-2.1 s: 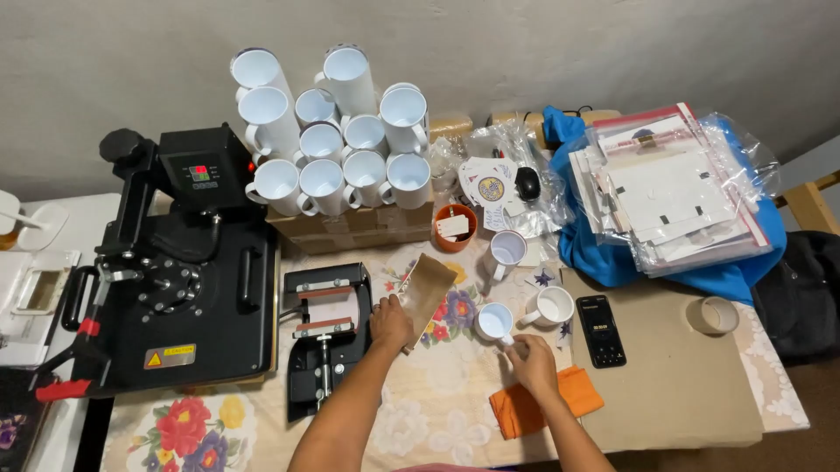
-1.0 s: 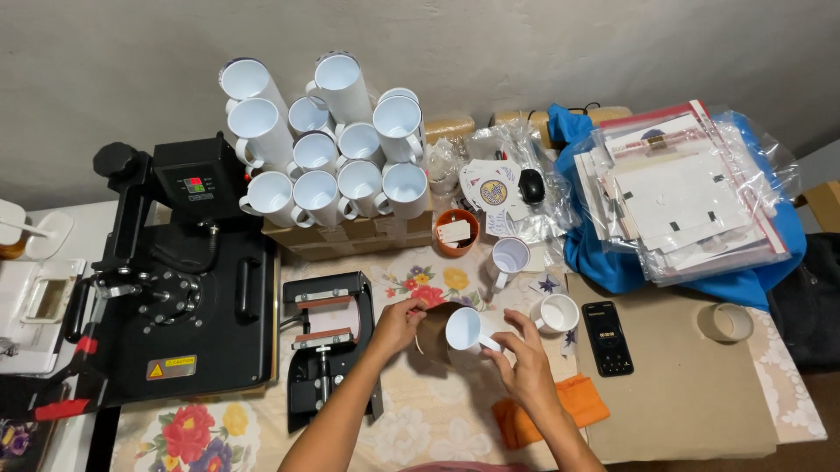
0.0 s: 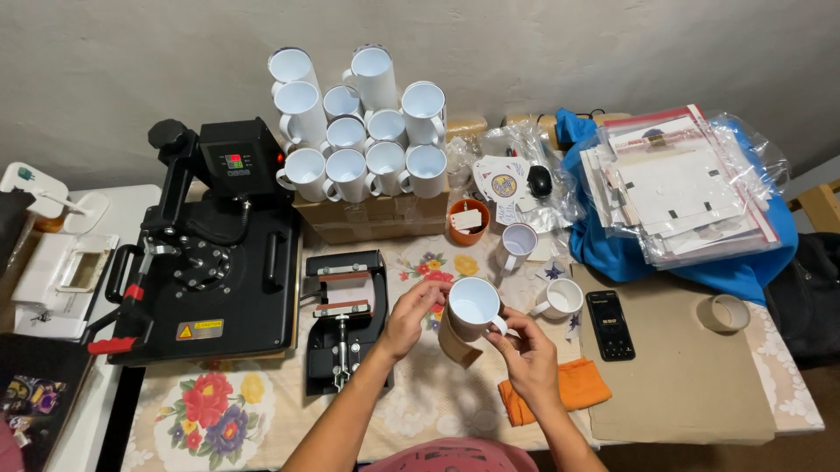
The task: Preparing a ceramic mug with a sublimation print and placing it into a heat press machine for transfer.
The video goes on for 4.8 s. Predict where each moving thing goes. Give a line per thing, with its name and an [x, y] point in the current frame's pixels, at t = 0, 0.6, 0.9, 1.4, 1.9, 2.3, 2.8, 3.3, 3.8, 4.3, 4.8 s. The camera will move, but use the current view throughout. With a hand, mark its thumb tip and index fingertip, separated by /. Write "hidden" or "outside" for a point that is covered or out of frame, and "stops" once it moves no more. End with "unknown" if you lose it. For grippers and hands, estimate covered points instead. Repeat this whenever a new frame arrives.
white ceramic mug: [472, 308] [461, 346] [455, 357] [452, 360] [450, 356] [451, 357] [450, 352] [458, 351] [473, 354] [480, 369] [468, 379]
brown protective wrap sheet: [459, 341] [457, 357] [454, 366] [450, 373] [450, 374] [449, 372] [450, 369] [461, 368] [479, 377] [489, 395] [480, 405]
left hand: [434, 289]/[453, 289] [461, 339]/[464, 313] [460, 346]/[463, 331] [448, 361]/[464, 335] [460, 370]/[470, 337] [468, 375]/[473, 336] [476, 374]/[473, 335] [486, 371]/[484, 337] [505, 376]/[479, 325] [501, 404]/[490, 341] [490, 419]/[484, 344]
right hand: [490, 336]/[500, 329] [487, 346]/[490, 344] [478, 352]/[484, 354] [477, 362]/[483, 357] [468, 376]/[481, 360] [476, 381]/[484, 360] [485, 379]/[487, 360] [485, 381]/[498, 356] [516, 380]/[520, 360] [518, 385]/[527, 366] [506, 393]/[513, 374]

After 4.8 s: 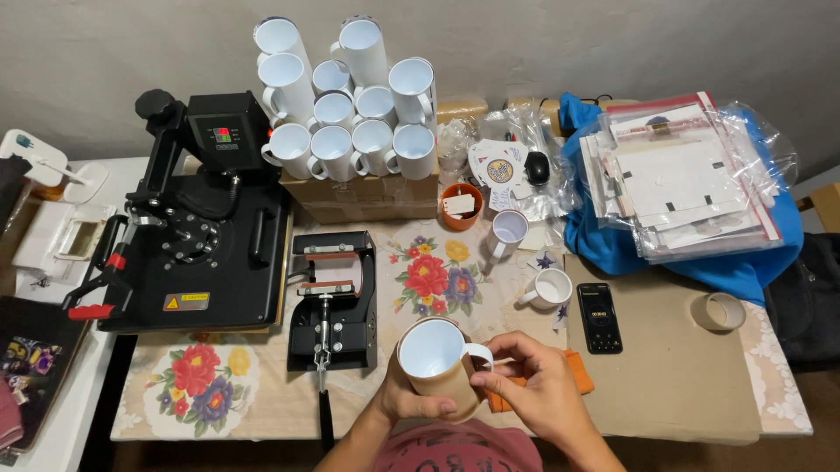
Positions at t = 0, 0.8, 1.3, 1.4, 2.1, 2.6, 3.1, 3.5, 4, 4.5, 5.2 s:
white ceramic mug: [434, 362] [426, 374] [439, 376] [440, 377] [483, 401] [486, 403] [481, 400] [483, 395] [485, 391] [480, 395] [465, 391]
brown protective wrap sheet: [445, 388] [441, 400] [457, 407] [461, 412] [508, 436] [510, 435] [506, 433] [509, 429] [510, 421] [501, 425] [482, 420]
left hand: [451, 402]/[453, 328] [449, 408]/[442, 347] [463, 420]/[462, 346] [466, 424]/[463, 346] [513, 459]/[510, 359] [521, 448]/[507, 363] [516, 446]/[501, 363] [516, 446]/[509, 358] [517, 434]/[507, 360] [515, 438]/[503, 362] [505, 428]/[482, 361]
right hand: [473, 378]/[483, 359] [467, 384]/[478, 365] [480, 397]/[489, 380] [483, 401]/[492, 383] [525, 423]/[535, 402] [531, 417]/[539, 395] [535, 421]/[537, 402] [532, 415]/[539, 394] [536, 415]/[537, 383] [514, 421]/[529, 397] [500, 411]/[520, 400]

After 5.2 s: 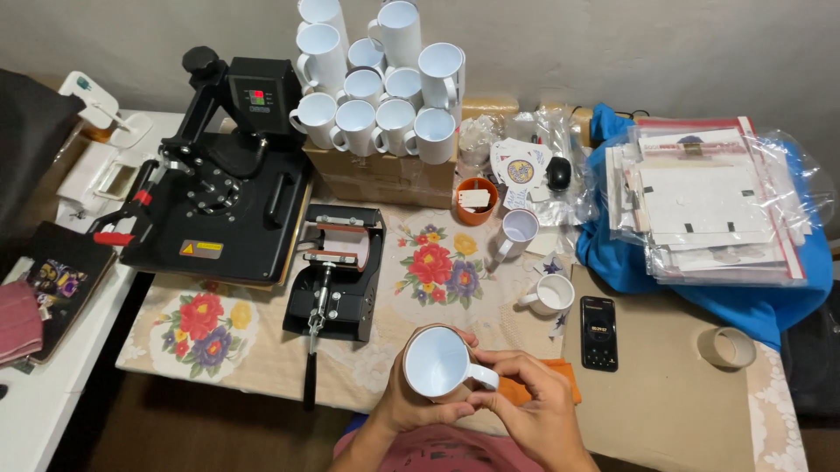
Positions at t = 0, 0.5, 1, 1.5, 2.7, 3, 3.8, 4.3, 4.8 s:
white ceramic mug: [438, 366] [393, 351] [397, 325] [405, 329] [405, 332] [410, 318] [405, 307] [392, 316] [395, 314]
brown protective wrap sheet: [450, 396] [395, 375] [394, 343] [399, 342] [402, 344] [407, 330] [404, 319] [391, 329] [394, 327]
black mug press lever: [310, 382] [310, 382] [310, 382] [321, 379] [317, 376] [304, 375] [315, 375] [321, 369] [327, 362]
left hand: [470, 405]/[460, 339] [418, 385]/[402, 329] [347, 407]/[339, 359] [336, 393]/[323, 390] [335, 389]/[324, 394] [322, 385]/[311, 393] [333, 377]/[327, 390] [339, 374]/[329, 382] [344, 364]/[335, 370]
right hand: [470, 392]/[492, 384] [417, 376]/[441, 379] [405, 349]/[420, 353] [406, 346]/[418, 351] [410, 352]/[418, 355] [417, 338]/[426, 337] [411, 325]/[423, 327] [398, 335]/[409, 334] [399, 333]/[411, 332]

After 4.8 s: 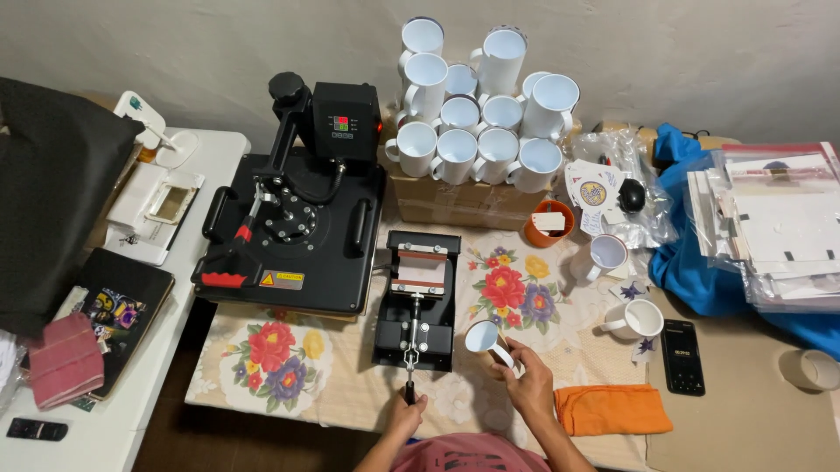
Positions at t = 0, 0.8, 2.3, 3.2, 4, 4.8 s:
white ceramic mug: [488, 346] [497, 339] [497, 330] [496, 358] [495, 360] [498, 344]
brown protective wrap sheet: [488, 359] [496, 352] [498, 346] [497, 373] [497, 375] [502, 359]
left hand: [425, 395]/[418, 401] [424, 389]/[417, 394] [422, 406]/[420, 411] [414, 380]/[423, 392] [411, 372]/[423, 396] [407, 398]/[412, 405]
right hand: [494, 366]/[508, 365] [503, 356]/[516, 357] [507, 350]/[521, 350] [507, 377]/[523, 377] [506, 378]/[521, 378] [510, 365]/[525, 366]

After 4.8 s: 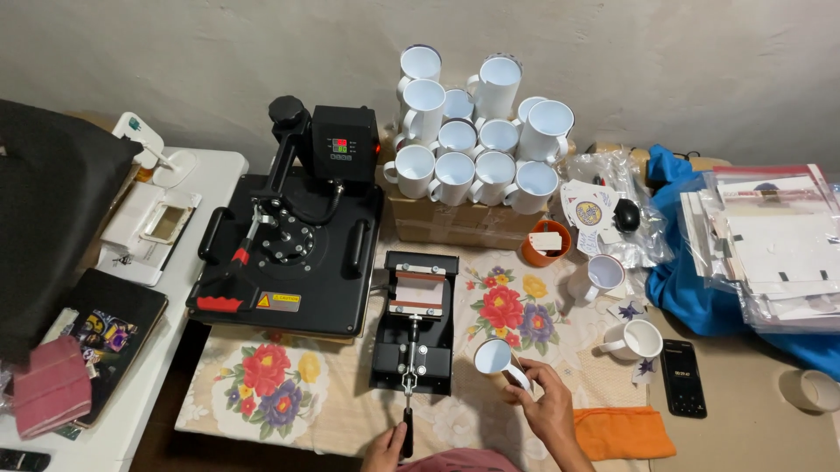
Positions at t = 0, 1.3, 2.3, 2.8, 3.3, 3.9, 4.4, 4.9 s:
white ceramic mug: [497, 366] [503, 355] [474, 330] [457, 353] [452, 362] [448, 369] [448, 378] [480, 355]
brown protective wrap sheet: [501, 382] [504, 369] [475, 338] [457, 362] [454, 373] [454, 390] [457, 411] [484, 378]
left hand: [405, 422]/[410, 429] [405, 409]/[417, 426] [405, 407]/[418, 435] [452, 377]/[421, 342] [464, 369]/[453, 332] [469, 401]/[467, 343] [481, 420]/[466, 350] [477, 412]/[455, 365]
right hand: [510, 387]/[525, 388] [515, 374]/[526, 374] [481, 335]/[500, 330] [475, 357]/[490, 349] [474, 376]/[487, 360] [477, 397]/[497, 380] [482, 409]/[501, 400] [497, 381]/[524, 376]

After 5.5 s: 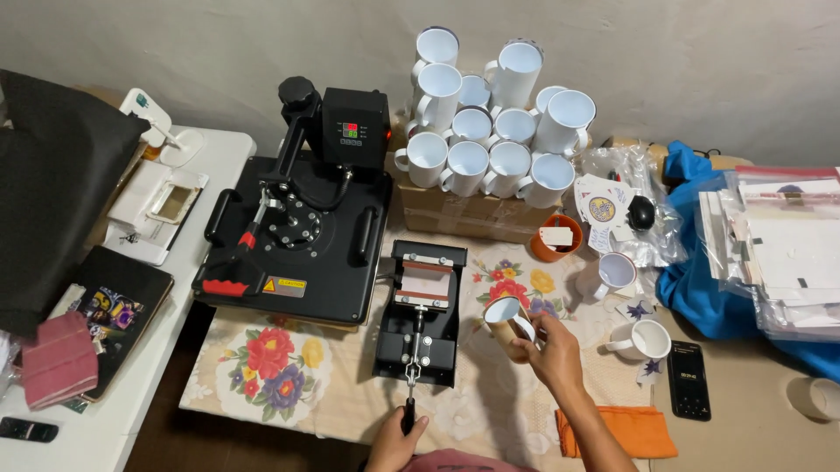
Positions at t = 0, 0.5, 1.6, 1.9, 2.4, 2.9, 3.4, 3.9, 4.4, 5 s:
white ceramic mug: [508, 325] [490, 309] [472, 296] [470, 294] [465, 294] [459, 294] [457, 292] [480, 295] [489, 298] [491, 307]
brown protective wrap sheet: [508, 336] [489, 319] [471, 305] [469, 303] [464, 303] [460, 303] [458, 302] [479, 304] [486, 306] [489, 315]
left hand: [426, 416]/[417, 416] [422, 413]/[418, 418] [421, 415]/[417, 420] [422, 415]/[417, 420] [421, 415]/[417, 422] [422, 416]/[416, 421] [422, 416]/[417, 421] [408, 420]/[387, 405] [381, 184]/[354, 150] [382, 178]/[357, 142]
right hand: [516, 341]/[534, 337] [480, 315]/[507, 320] [484, 305]/[482, 297] [482, 301]/[480, 296] [488, 306]/[479, 297] [447, 305]/[470, 296] [464, 298]/[469, 292] [492, 301]/[493, 297] [497, 309]/[500, 296] [489, 315]/[510, 314]

